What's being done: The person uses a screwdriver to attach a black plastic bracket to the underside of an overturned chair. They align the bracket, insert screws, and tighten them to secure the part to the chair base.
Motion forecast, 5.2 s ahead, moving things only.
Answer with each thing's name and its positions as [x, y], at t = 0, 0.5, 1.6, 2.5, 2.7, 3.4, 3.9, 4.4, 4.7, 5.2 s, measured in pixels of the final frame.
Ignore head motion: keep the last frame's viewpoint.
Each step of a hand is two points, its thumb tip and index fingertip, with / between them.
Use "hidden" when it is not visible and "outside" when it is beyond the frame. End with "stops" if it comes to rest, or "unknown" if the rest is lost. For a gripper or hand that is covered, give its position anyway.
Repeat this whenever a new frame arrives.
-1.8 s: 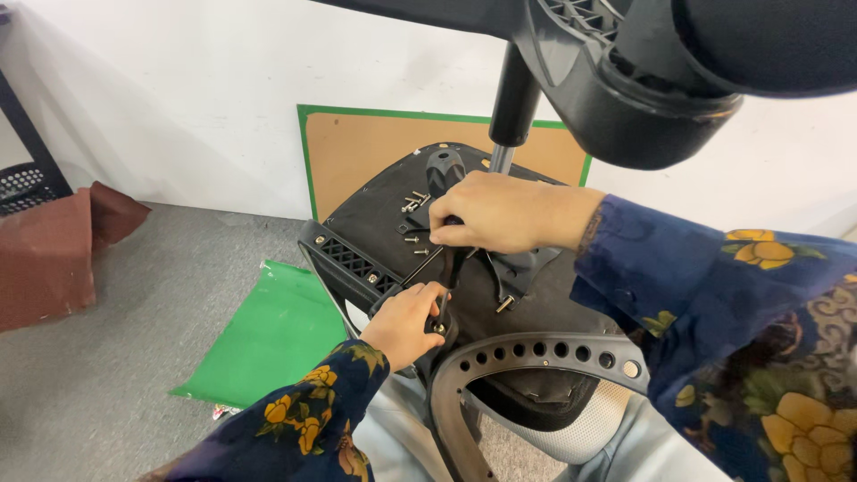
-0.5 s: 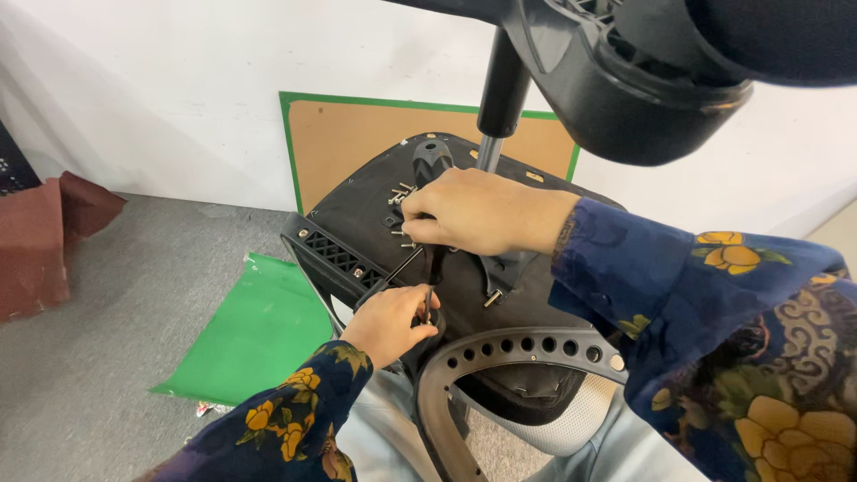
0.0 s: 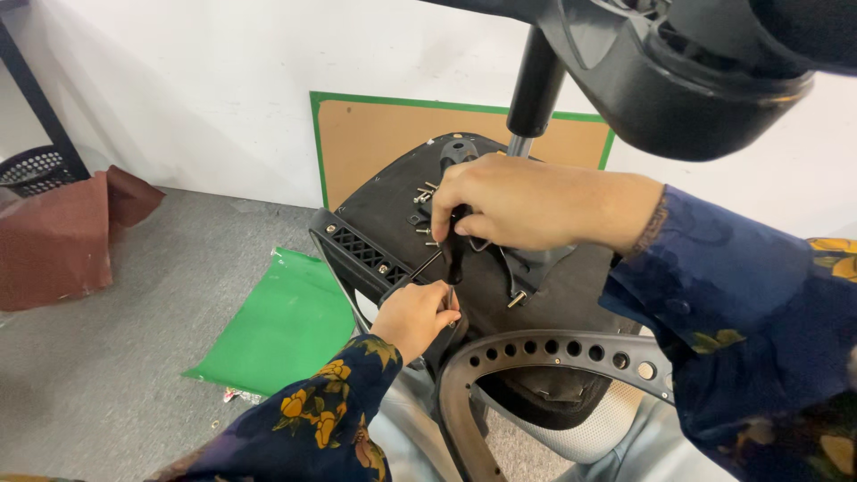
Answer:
right hand: [461, 236]/[441, 234] [423, 223]/[456, 224] [474, 235]/[466, 221] [454, 219]/[485, 215] [462, 243]/[447, 216] [454, 231]/[459, 222] [464, 225]/[471, 209] [466, 249]/[450, 222] [461, 246]/[458, 219] [450, 234]/[456, 210]

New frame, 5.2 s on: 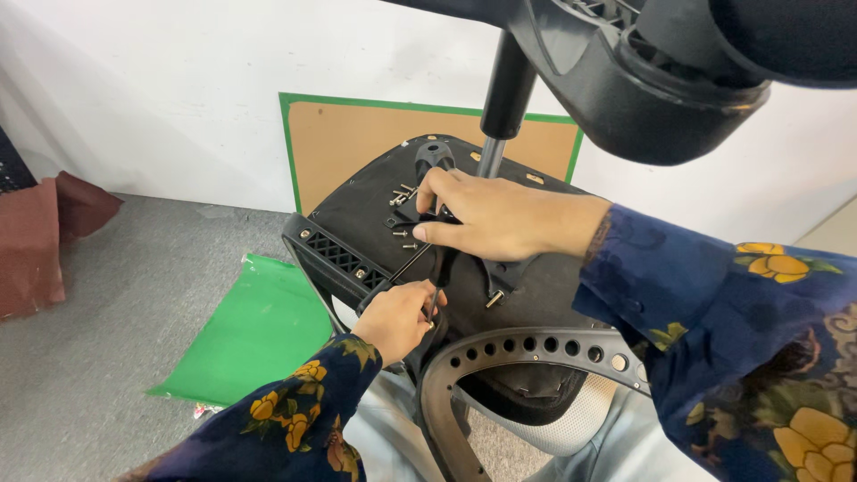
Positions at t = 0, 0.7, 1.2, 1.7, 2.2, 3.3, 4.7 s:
black-handled screwdriver: [442, 269] [445, 271] [441, 268] [440, 269] [443, 269] [438, 265] [540, 278]
left hand: [427, 321]/[439, 304] [441, 317]/[432, 313] [433, 321]/[433, 317] [426, 323]/[431, 322] [433, 321]/[428, 316] [431, 325]/[429, 315] [431, 317]/[435, 297]
right hand: [428, 235]/[434, 212] [428, 245]/[443, 226] [428, 242]/[440, 232] [463, 248]/[432, 236] [431, 225]/[453, 225] [443, 245]/[428, 229] [572, 309]/[572, 312]

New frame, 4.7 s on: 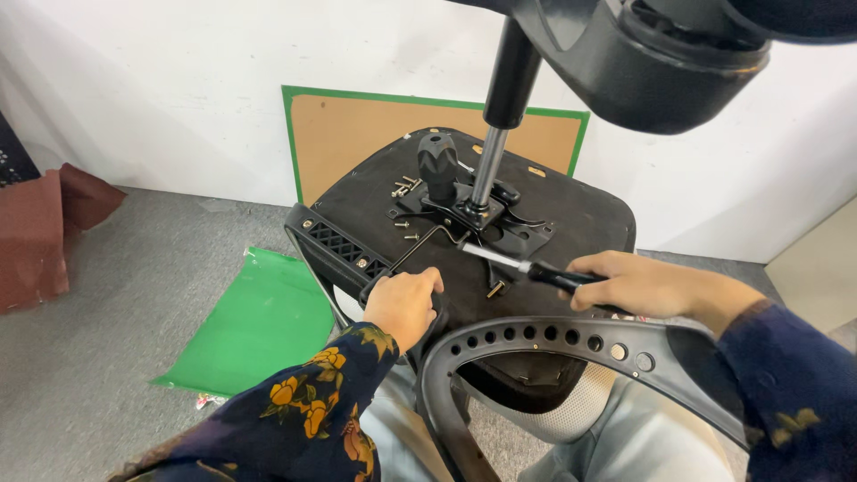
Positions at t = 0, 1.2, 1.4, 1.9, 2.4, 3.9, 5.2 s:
black-handled screwdriver: [538, 272] [554, 287] [553, 285] [578, 271] [638, 256] [588, 302] [385, 248]
black office chair: [471, 245] [486, 249] [486, 248] [487, 245] [483, 246] [480, 271] [459, 267]
left hand: [432, 312]/[435, 292] [429, 313]/[425, 309] [427, 313]/[425, 313] [431, 308]/[432, 311] [439, 342]/[430, 327] [373, 284]/[373, 255] [380, 279]/[376, 270]
right hand: [571, 303]/[571, 306] [560, 328]/[550, 324] [558, 327]/[548, 323] [577, 312]/[575, 309] [625, 293]/[639, 300] [603, 369]/[615, 342] [383, 232]/[395, 219]

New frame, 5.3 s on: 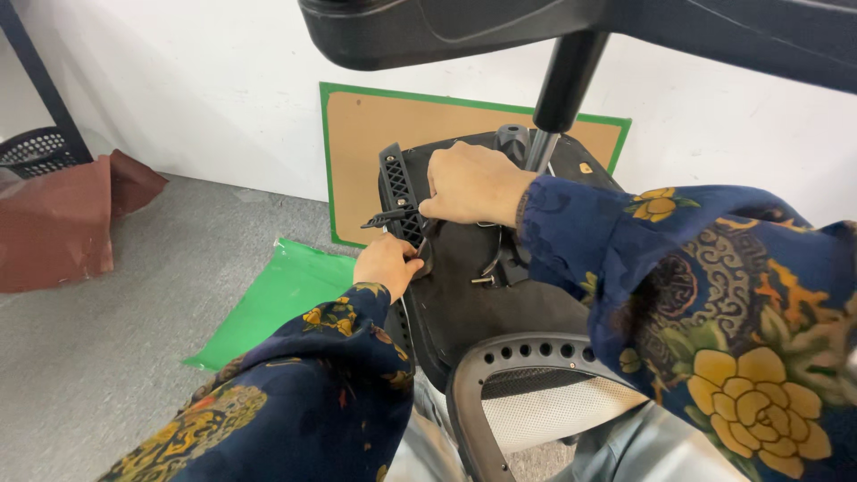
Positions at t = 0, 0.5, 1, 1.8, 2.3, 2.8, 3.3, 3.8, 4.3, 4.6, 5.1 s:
left hand: [422, 261]/[416, 256] [419, 262]/[417, 258] [420, 257]/[420, 252] [423, 255]/[417, 248] [418, 257]/[420, 252] [417, 256]/[420, 254] [416, 259]/[421, 255] [409, 259]/[424, 250] [426, 250]/[416, 243] [423, 253]/[420, 249] [433, 241]/[419, 237]
right hand: [430, 206]/[455, 206] [429, 200]/[413, 191] [410, 187]/[420, 165] [430, 181]/[451, 169] [422, 190]/[455, 180] [450, 197]/[433, 180] [428, 196]/[425, 173] [430, 172]/[462, 177] [439, 188]/[455, 176] [440, 183]/[462, 168] [430, 177]/[453, 167]

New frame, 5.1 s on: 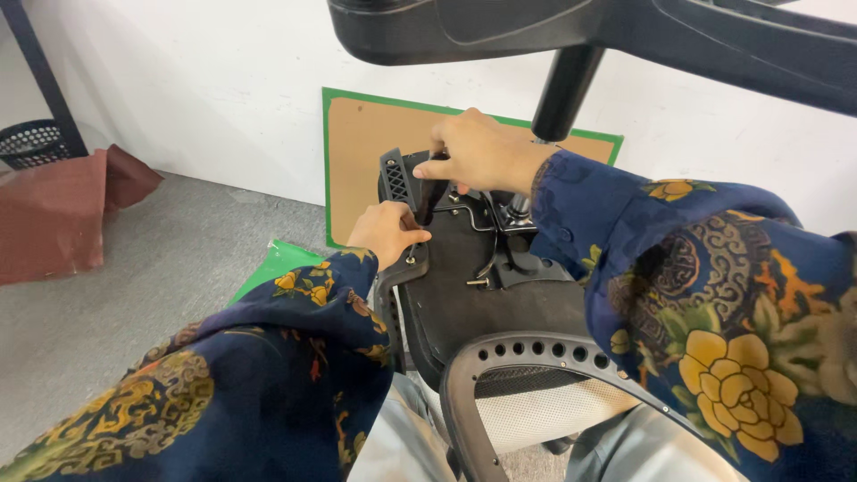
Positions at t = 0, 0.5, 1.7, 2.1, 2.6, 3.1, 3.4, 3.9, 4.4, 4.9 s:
left hand: [424, 236]/[410, 233] [417, 233]/[411, 227] [418, 241]/[414, 239] [416, 243]/[421, 247] [414, 246]/[422, 243] [418, 246]/[411, 242] [418, 247]/[414, 242] [410, 251]/[411, 245] stops
right hand: [422, 172]/[445, 163] [434, 183]/[414, 167] [417, 185]/[407, 164] [404, 158]/[432, 163] [425, 183]/[416, 157] [420, 166]/[443, 161] [424, 188]/[427, 168] [413, 177]/[443, 169] [415, 185]/[428, 167] [433, 181]/[420, 164]

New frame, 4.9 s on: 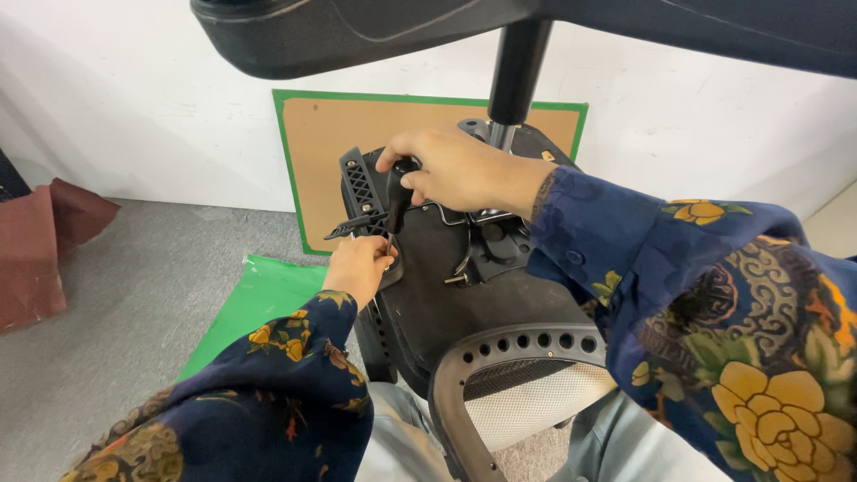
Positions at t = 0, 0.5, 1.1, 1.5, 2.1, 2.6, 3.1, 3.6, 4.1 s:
black-handled screwdriver: [396, 217] [402, 214] [398, 219] [387, 219] [391, 218] [398, 215] [404, 217] [408, 223] [481, 256]
right hand: [402, 187]/[387, 170] [392, 178]/[394, 151] [383, 184]/[399, 154] [375, 191]/[387, 167] [395, 190]/[392, 164] [407, 185]/[400, 163] [404, 174]/[424, 170] [403, 191]/[427, 183] [511, 280]/[519, 280]

